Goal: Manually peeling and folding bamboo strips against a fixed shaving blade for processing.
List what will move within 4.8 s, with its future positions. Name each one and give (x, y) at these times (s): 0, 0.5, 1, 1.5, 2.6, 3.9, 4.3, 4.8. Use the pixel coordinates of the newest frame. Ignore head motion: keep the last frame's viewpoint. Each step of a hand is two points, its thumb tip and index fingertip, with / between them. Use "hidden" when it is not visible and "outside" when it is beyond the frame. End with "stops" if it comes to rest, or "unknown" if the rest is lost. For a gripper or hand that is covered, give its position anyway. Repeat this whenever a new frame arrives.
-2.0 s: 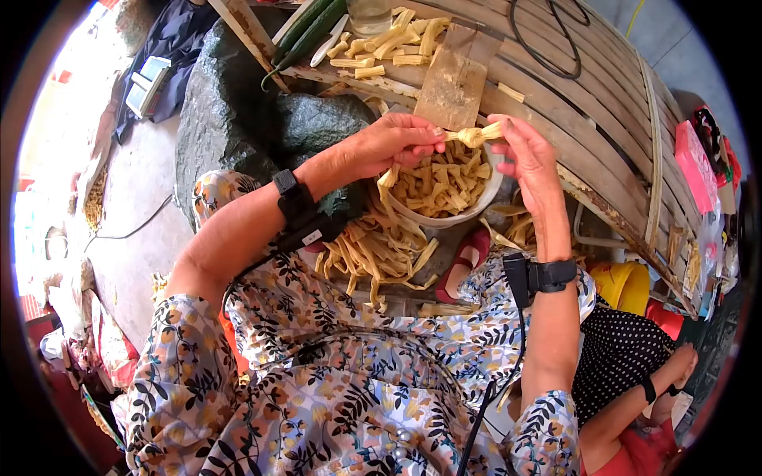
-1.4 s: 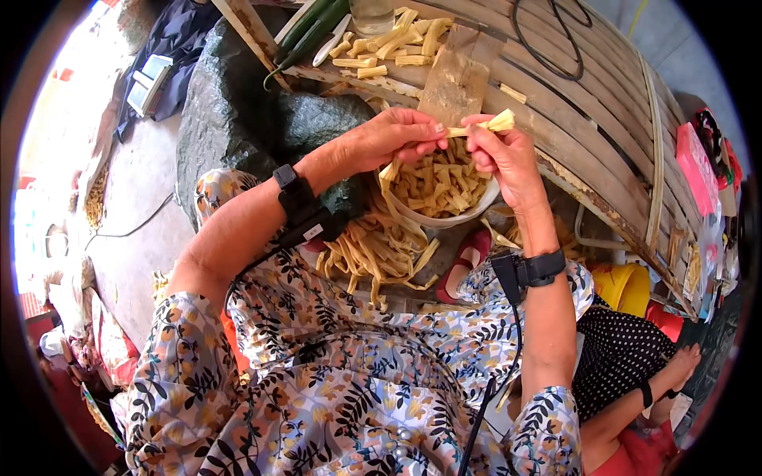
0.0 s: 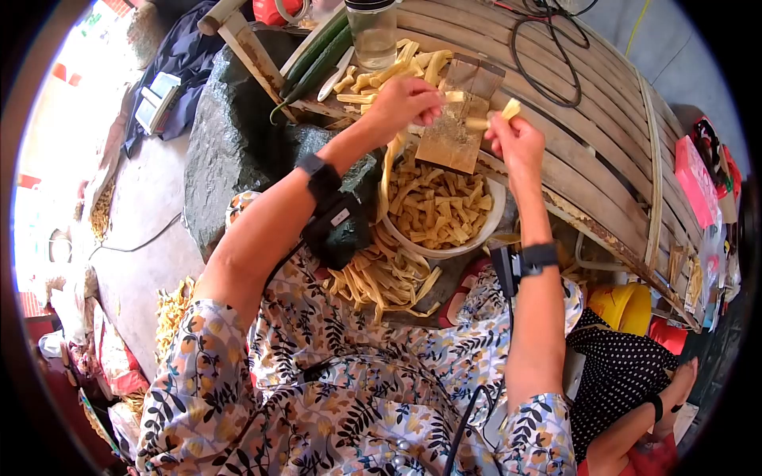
long pale yellow strip: (396, 143) (436, 173) (454, 167) (457, 175) (455, 193) (470, 187) (467, 193) (468, 176)
left hand: (439, 98)/(440, 107) (454, 158)/(462, 173) (440, 165)/(444, 160) (444, 171)/(447, 164) (444, 195)/(446, 201) (475, 187)/(473, 205) (470, 192)/(479, 199) (467, 165)/(458, 180)
right hand: (490, 121)/(489, 129) (500, 154)/(497, 146) (488, 172)/(486, 161) (472, 185)/(475, 171) (507, 162)/(510, 160) (466, 198)/(459, 178) (464, 198)/(469, 186) (463, 181)/(460, 176)

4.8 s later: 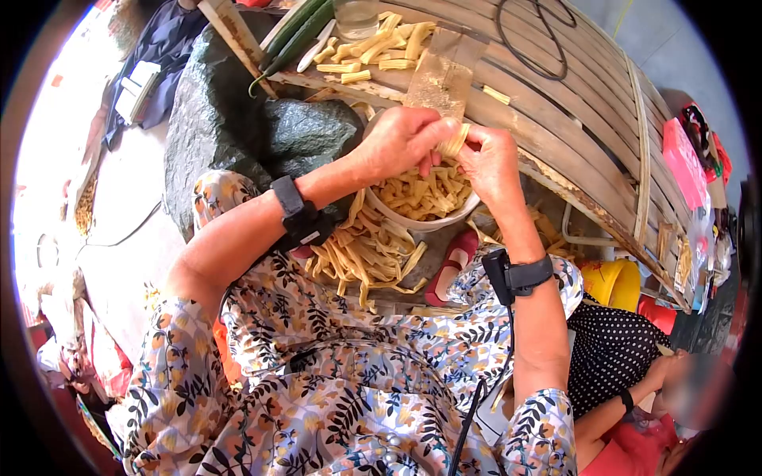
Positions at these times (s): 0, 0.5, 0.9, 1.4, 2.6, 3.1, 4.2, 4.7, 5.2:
long pale yellow strip: (454, 140) (446, 143) (448, 139) (443, 145) (437, 118) (452, 52) (402, 119) (456, 135) (459, 160)
left hand: (453, 128)/(444, 145) (442, 130)/(443, 136) (433, 139)/(437, 159) (432, 141)/(429, 160) (426, 115)/(430, 132) (442, 48)/(442, 56) (427, 71)/(448, 95) (439, 144)/(446, 150) (435, 159)/(439, 152)
right hand: (449, 147)/(445, 141) (470, 132)/(467, 126) (467, 134)/(460, 127) (461, 137)/(458, 136) (467, 107)/(460, 106) (483, 54)/(481, 57) (454, 142)/(456, 137) (487, 125)/(487, 115) (460, 154)/(462, 163)

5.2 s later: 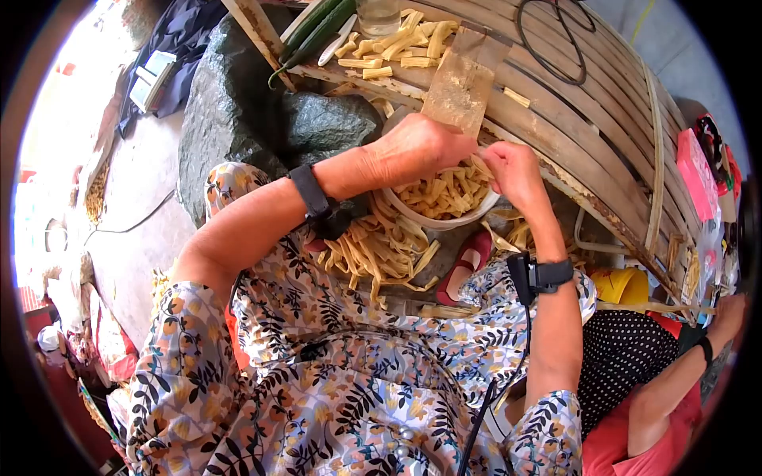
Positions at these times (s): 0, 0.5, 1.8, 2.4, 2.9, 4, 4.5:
long pale yellow strip: (479, 159) (480, 140) (482, 140) (465, 136) (464, 51) (436, 144) (476, 166)
left hand: (456, 158)/(460, 151) (481, 139)/(484, 169) (471, 142)/(472, 159) (452, 131)/(449, 150) (451, 52)/(446, 57) (456, 130)/(463, 139) (464, 163)/(470, 154)
right hand: (479, 154)/(480, 163) (497, 139)/(479, 113) (522, 127)/(515, 123) (490, 130)/(487, 129) (505, 59)/(501, 62) (498, 130)/(495, 118) (468, 148)/(465, 161)

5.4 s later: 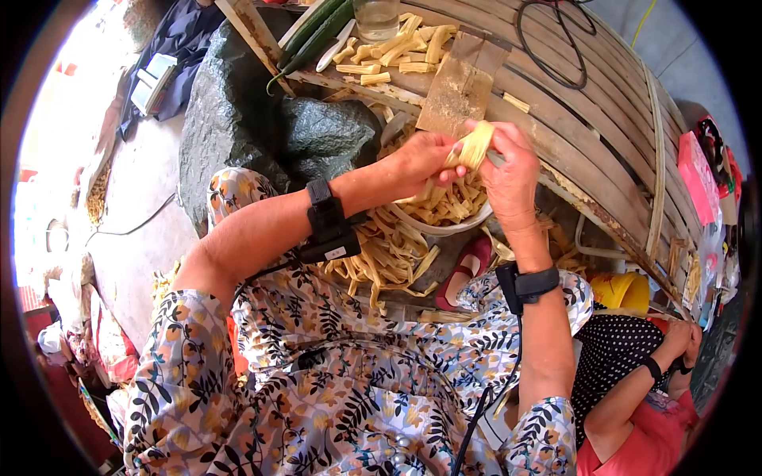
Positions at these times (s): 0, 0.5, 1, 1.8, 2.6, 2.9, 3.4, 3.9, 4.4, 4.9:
long pale yellow strip: (472, 146) (471, 142) (483, 139) (475, 151) (461, 88) (466, 57) (465, 59) (460, 109) (476, 155) (467, 144)
left hand: (467, 147)/(473, 159) (473, 146)/(457, 156) (470, 136)/(469, 158) (458, 147)/(449, 166) (444, 87)/(439, 100) (456, 56)/(451, 66) (454, 57)/(447, 65) (451, 117)/(457, 121) (457, 153)/(461, 143) (464, 144)/(469, 163)
right hand: (471, 145)/(474, 122) (465, 147)/(467, 140) (518, 127)/(511, 121) (499, 131)/(483, 130) (507, 86)/(491, 91) (513, 63)/(500, 67) (502, 68)/(494, 76) (494, 133)/(498, 120) (478, 138)/(476, 141) (493, 137)/(467, 135)

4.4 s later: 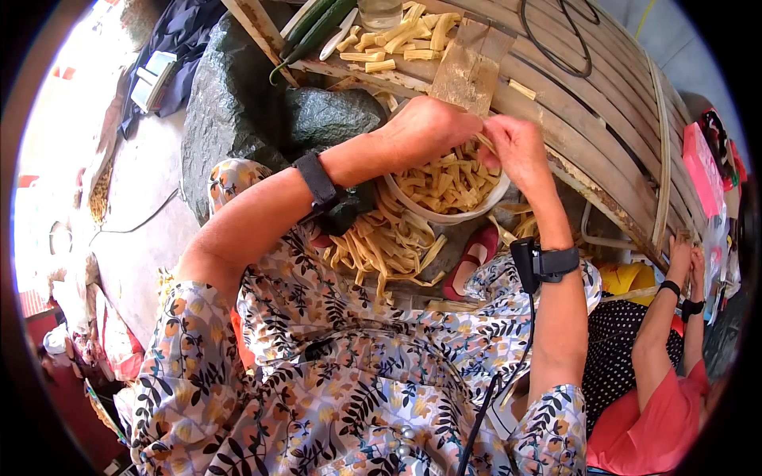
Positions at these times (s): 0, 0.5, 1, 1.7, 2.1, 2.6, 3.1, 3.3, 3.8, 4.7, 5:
long pale yellow strip: (483, 140) (475, 128) (477, 138) (465, 141) (480, 132) (471, 133) (469, 128) (468, 126) (469, 87) (458, 97) (472, 59)
left hand: (464, 137)/(467, 128) (471, 128)/(476, 148) (476, 126)/(486, 146) (475, 119)/(466, 138) (470, 137)/(469, 159) (465, 134)/(462, 154) (455, 124)/(452, 143) unknown
right hand: (484, 123)/(483, 127) (501, 120)/(475, 118) (472, 131)/(477, 109) (487, 129)/(483, 124) (521, 118)/(514, 110) (484, 128)/(481, 127) (496, 120)/(489, 120) (490, 122)/(486, 117) (516, 85)/(512, 87) (514, 68)/(508, 62) (522, 65)/(521, 63)

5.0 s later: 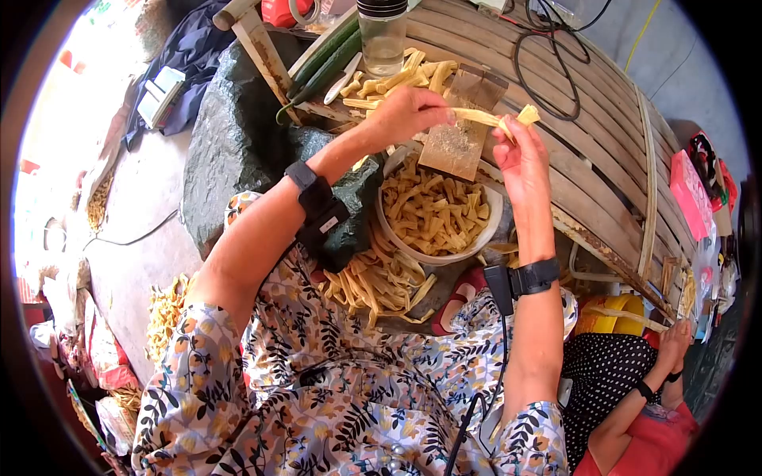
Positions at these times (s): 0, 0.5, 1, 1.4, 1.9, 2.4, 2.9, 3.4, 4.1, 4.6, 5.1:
long pale yellow strip: (464, 114) (465, 97) (465, 99) (436, 91) (467, 162) (457, 170) (441, 205) (444, 201) (448, 194) (450, 201) (445, 216)
left hand: (451, 116)/(452, 123) (448, 95)/(446, 101) (450, 98)/(447, 104) (429, 97)/(436, 114) (453, 163)/(459, 165) (446, 153)/(443, 166) (445, 226)/(449, 236) (426, 199)/(452, 188) (440, 190)/(441, 179) (439, 201)/(446, 184) (433, 228)/(442, 218)
right hand: (510, 120)/(509, 116) (501, 105)/(501, 103) (497, 106)/(496, 105) (504, 133)/(498, 135) (483, 168)/(479, 163) (490, 163)/(485, 153) (443, 207)/(439, 210) (451, 199)/(441, 214) (447, 202)/(447, 190) (465, 192)/(446, 191) (451, 198)/(435, 224)

